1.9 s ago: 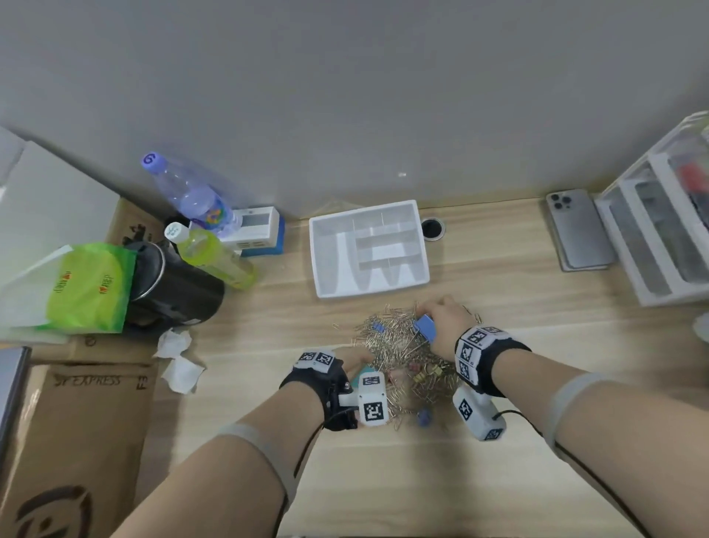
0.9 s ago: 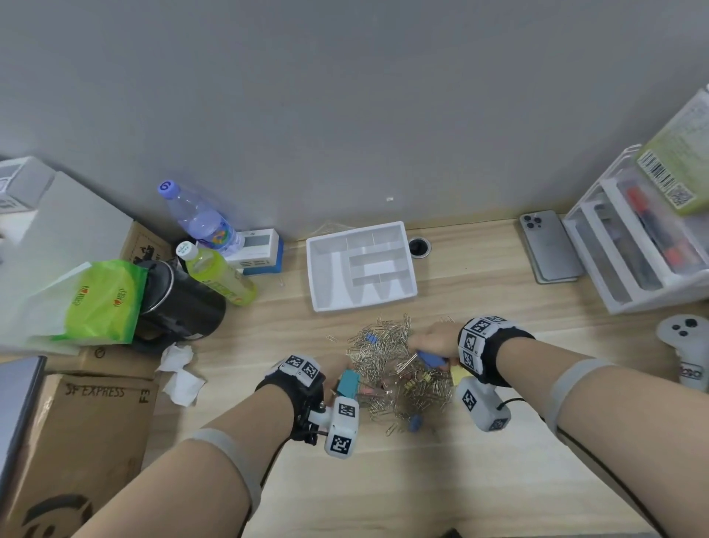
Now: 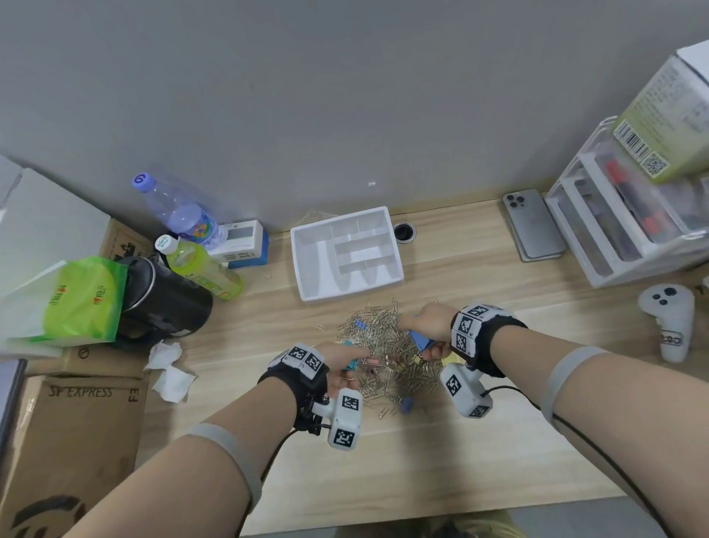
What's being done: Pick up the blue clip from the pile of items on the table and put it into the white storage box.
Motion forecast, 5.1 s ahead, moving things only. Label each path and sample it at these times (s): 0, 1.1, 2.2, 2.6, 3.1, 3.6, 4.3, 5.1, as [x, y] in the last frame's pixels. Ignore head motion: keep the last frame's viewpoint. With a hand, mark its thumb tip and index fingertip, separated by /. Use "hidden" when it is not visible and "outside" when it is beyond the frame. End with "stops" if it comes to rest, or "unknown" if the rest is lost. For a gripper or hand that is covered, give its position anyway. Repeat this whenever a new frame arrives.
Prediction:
large blue binder clip: [420, 339] [416, 328] [385, 334] [371, 319] [366, 325] [366, 337] [353, 331] [341, 316]
large teal binder clip: [352, 362] [344, 325] [360, 335] [366, 343] [372, 348] [365, 349] [350, 344] [341, 326]
large yellow binder clip: [452, 359] [452, 359] [452, 359] [452, 359] [452, 359] [444, 352] [419, 331] [391, 307]
left hand: [373, 355]/[358, 364] [357, 348]/[346, 345] [373, 307]/[366, 339] [392, 314]/[374, 346] [383, 327]/[373, 349] [372, 330]/[368, 357] [357, 320]/[353, 348] [345, 305]/[343, 332]
right hand: [400, 328]/[420, 340] [398, 314]/[415, 327] [392, 350]/[391, 337] [382, 335]/[380, 316] [392, 326]/[397, 311] [446, 379]/[438, 341] [420, 364]/[413, 353] [380, 294]/[392, 301]

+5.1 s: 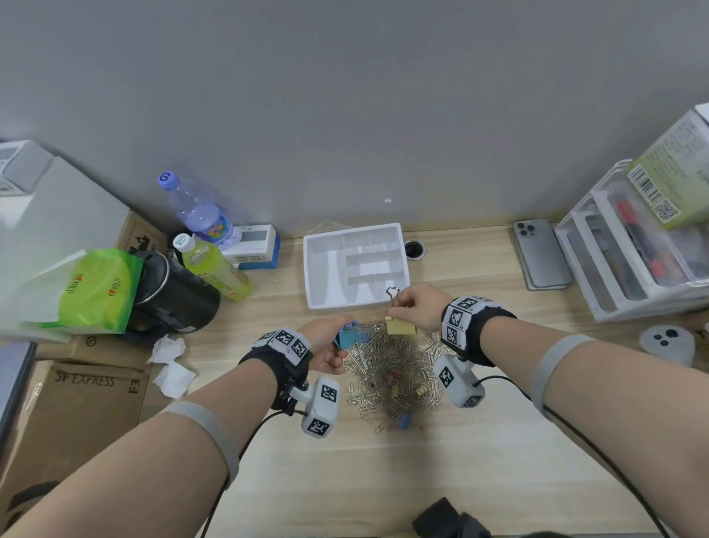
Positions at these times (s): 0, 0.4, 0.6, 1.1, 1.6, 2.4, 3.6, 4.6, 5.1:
large blue binder clip: [349, 328] [343, 305] [342, 298] [344, 294] [339, 284] [338, 297] [356, 265] [360, 273] [359, 267]
large teal binder clip: [348, 338] [341, 316] [339, 309] [343, 304] [343, 293] [341, 306] hidden [368, 240] [372, 257]
large yellow binder clip: [400, 326] [387, 267] [381, 260] [384, 270] stops
left hand: [353, 318]/[349, 344] [346, 297]/[341, 320] [344, 291]/[341, 314] [348, 286]/[346, 307] [344, 275]/[345, 296] [346, 288]/[348, 309] [350, 258]/[357, 256] [355, 267]/[356, 274] [356, 269]/[356, 273]
right hand: [389, 310]/[399, 319] [392, 258]/[386, 260] [386, 251]/[380, 254] [396, 266]/[380, 260] [381, 290]/[356, 254] [353, 327]/[350, 287] [360, 250]/[364, 258] [371, 204]/[366, 218] [367, 235]/[371, 248]

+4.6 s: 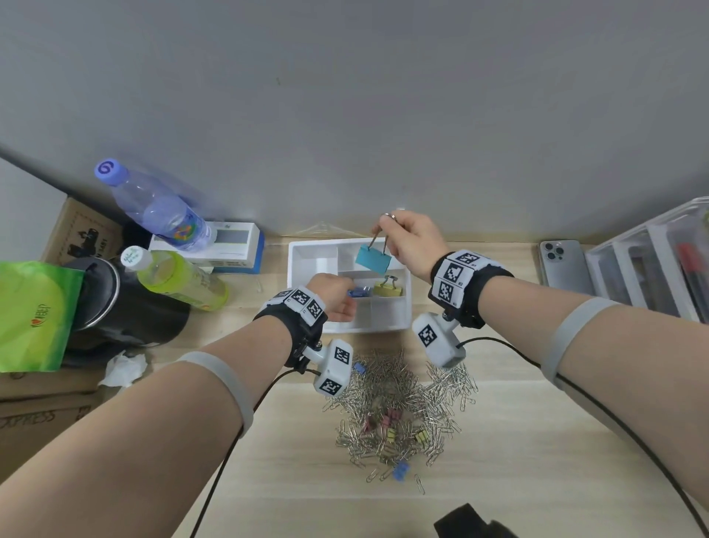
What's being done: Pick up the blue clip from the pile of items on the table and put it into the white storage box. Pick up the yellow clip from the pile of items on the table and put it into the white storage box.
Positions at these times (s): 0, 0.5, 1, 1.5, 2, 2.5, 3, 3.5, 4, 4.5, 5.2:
large teal binder clip: [373, 258] [375, 275] [366, 281] [374, 283] stops
small blue binder clip: [360, 367] [360, 367] [360, 367] [360, 367] [360, 367] [366, 369] [356, 392] [353, 366] [350, 341] [347, 317] [347, 317]
small blue binder clip: [400, 470] [400, 470] [400, 470] [400, 470] [400, 470] [402, 468] [404, 466] [378, 384] [364, 350] [353, 322] [353, 322]
left hand: [355, 287]/[354, 294] [355, 291]/[355, 294] [360, 283]/[358, 285] [341, 302]/[338, 306] [352, 361]/[351, 351] [362, 365]/[366, 366] [359, 391]/[359, 395] [377, 360]/[370, 373] [340, 336]/[337, 341] [343, 346]/[340, 349] [375, 424]/[369, 417]
right hand: [382, 219]/[373, 235] [373, 254]/[376, 268] [376, 278]/[379, 291] [386, 285]/[380, 258] [396, 379]/[395, 373] [396, 483]/[394, 459] [397, 458]/[399, 461] [375, 383]/[368, 367] [364, 334]/[364, 323] [369, 327]/[361, 312] [416, 451]/[420, 427]

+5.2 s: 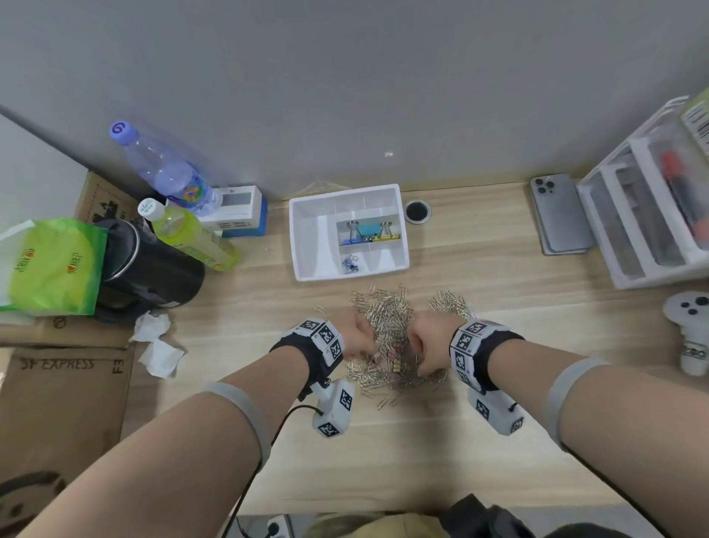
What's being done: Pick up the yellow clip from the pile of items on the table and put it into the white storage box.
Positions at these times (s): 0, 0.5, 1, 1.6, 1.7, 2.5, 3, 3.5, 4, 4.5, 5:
small yellow binder clips: hidden [398, 366] [393, 322] [389, 272] [388, 263] [383, 258] stops
small pink binder clips: [393, 353] [393, 353] [393, 353] [393, 353] [393, 353] [391, 356] [390, 358] [390, 358] [389, 358] [383, 339] [375, 320]
left hand: [379, 353]/[374, 349] [371, 370]/[368, 356] [372, 367]/[373, 354] [363, 334]/[357, 326] [355, 337]/[351, 330] [376, 368]/[369, 352] [372, 363]/[378, 352] [378, 359]/[374, 359] [364, 358]/[365, 351] [365, 361]/[364, 362] [379, 315]/[374, 329]
right hand: [420, 374]/[422, 355] [418, 368]/[409, 359] [406, 365]/[400, 364] [391, 257]/[391, 261] [388, 250]/[384, 251] [399, 349]/[390, 337] [405, 364]/[407, 361] [401, 370]/[402, 367] [400, 350]/[398, 356] [394, 354]/[402, 360] [396, 318]/[385, 327]

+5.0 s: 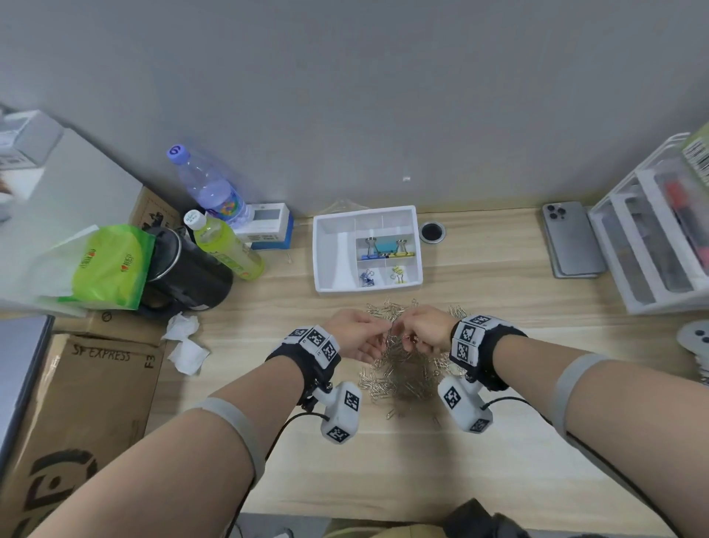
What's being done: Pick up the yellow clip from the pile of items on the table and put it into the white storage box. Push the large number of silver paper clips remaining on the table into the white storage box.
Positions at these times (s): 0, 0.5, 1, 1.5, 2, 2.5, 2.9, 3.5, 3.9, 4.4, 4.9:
small pink binder clips: [388, 330] [382, 310] [381, 224] [375, 228] [370, 232] stops
left hand: [392, 325]/[386, 338] [389, 286]/[382, 308] [341, 248]/[345, 273] [348, 262]/[351, 280] [345, 276]/[346, 287] [348, 308]/[344, 315] [364, 335]/[351, 314] [390, 337]/[382, 319] [391, 336]/[388, 303] [377, 331]/[371, 320] [399, 363]/[392, 338]
right hand: [407, 329]/[397, 337] [380, 305]/[380, 308] [377, 218]/[375, 213] [360, 224]/[367, 220] [381, 215]/[380, 214] [435, 246]/[435, 256] [451, 313]/[462, 296] [413, 326]/[414, 314] [402, 342]/[393, 307] [432, 327]/[437, 313] [433, 366]/[433, 333]

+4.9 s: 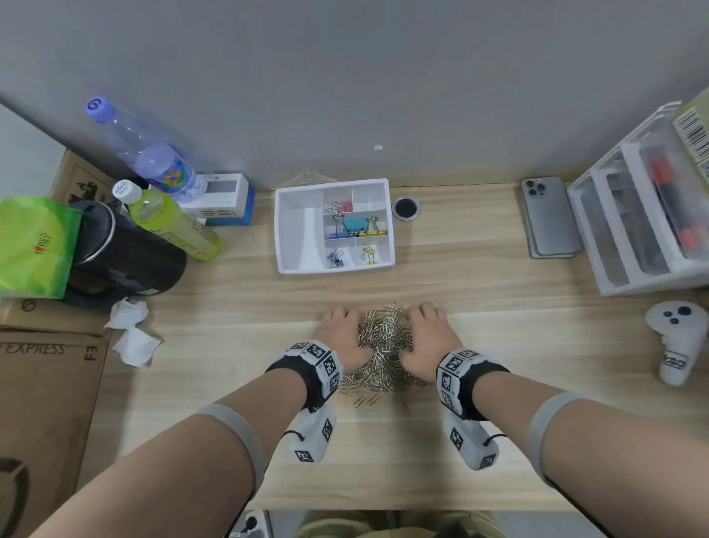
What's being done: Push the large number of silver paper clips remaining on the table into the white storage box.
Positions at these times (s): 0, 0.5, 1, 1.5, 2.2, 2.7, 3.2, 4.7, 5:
white storage box: [335, 226] [335, 226] [335, 226] [335, 226] [335, 226] [322, 225] [277, 290] [299, 353] [301, 351]
pile of silver paper clips: [384, 353] [380, 353] [379, 357] [377, 348] [362, 349] [362, 349] [362, 349] [375, 352] [373, 351]
left hand: [368, 350]/[362, 323] [344, 365]/[318, 327] [333, 365]/[323, 353] [362, 398]/[363, 399] [341, 354]/[345, 361] [270, 294]/[269, 295] [246, 300]/[240, 284] [252, 363]/[248, 359] [254, 362]/[250, 358]
right hand: [404, 352]/[404, 317] [424, 357]/[432, 317] [420, 338]/[431, 349] [400, 392]/[400, 399] [368, 301]/[366, 301] [355, 279]/[356, 256] [326, 315]/[326, 299] [371, 391]/[368, 315] [379, 360]/[367, 329]

